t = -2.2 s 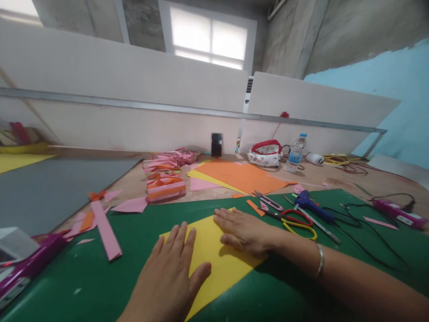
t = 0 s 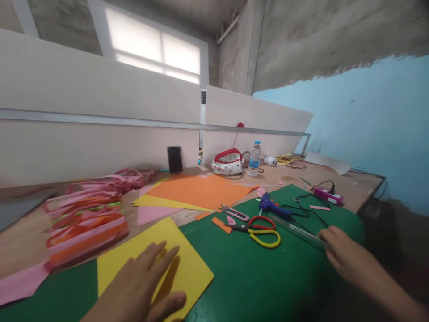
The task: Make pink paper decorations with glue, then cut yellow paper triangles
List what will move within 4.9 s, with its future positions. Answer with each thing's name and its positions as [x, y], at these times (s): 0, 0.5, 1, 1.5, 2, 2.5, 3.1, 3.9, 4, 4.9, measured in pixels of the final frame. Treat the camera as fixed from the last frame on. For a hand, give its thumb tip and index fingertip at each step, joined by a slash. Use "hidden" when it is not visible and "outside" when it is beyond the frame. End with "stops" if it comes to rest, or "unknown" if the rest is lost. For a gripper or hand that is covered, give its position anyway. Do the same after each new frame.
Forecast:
folded yellow paper sheet: [164, 268] [192, 264] [178, 269] [162, 275] [161, 275] [162, 277] [162, 278] [162, 278] [162, 279] [161, 282]
metal utility knife: [308, 237] [253, 242] [255, 236] [256, 252] [254, 261] [252, 267] [246, 269] [248, 272] [249, 274] [226, 294]
left hand: [176, 291]/[174, 253] [190, 278]/[196, 248] unknown
right hand: [325, 246]/[319, 248] [270, 256]/[260, 259] [279, 250]/[265, 241] [282, 257]/[269, 255] [278, 262]/[263, 258] [272, 267]/[257, 266] [263, 267]/[250, 270] [258, 271]/[264, 271] [260, 273]/[264, 272] [239, 297]/[243, 292]

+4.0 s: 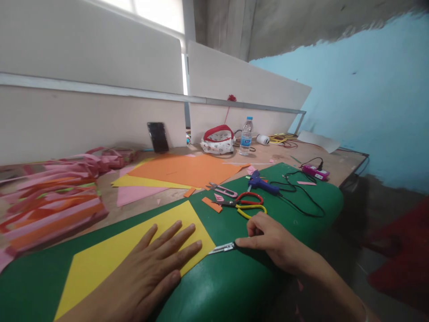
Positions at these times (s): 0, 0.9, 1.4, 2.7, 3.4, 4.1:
folded yellow paper sheet: [142, 256] [141, 259] [147, 255] [138, 267] [134, 274] [136, 275]
metal utility knife: [233, 245] [209, 265] [207, 260] [167, 304] [163, 309] outside
left hand: [180, 281]/[199, 248] [183, 280]/[200, 248] [151, 310]/[172, 266] outside/[140, 268] outside/[125, 287] outside/[124, 291]
right hand: [243, 244]/[248, 242] [222, 266]/[226, 261] [217, 251]/[233, 256] [183, 311]/[196, 292] [175, 300]/[192, 298] [161, 321]/outside

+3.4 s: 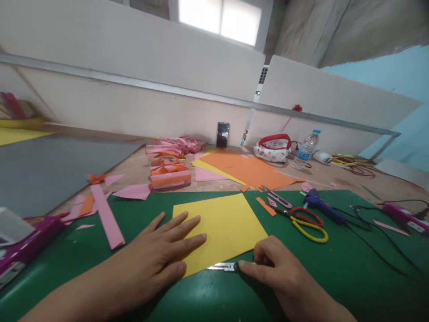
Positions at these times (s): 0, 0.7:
metal utility knife: [233, 267] [226, 279]
right hand: [245, 265]/[252, 272] [236, 274]/[258, 293]

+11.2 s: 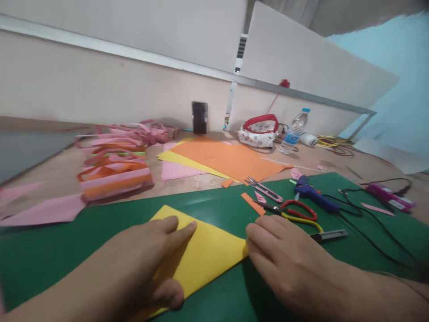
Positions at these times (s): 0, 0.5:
folded yellow paper sheet: [196, 255] [183, 252]
right hand: [254, 258]/[260, 269] [217, 273]/[218, 281]

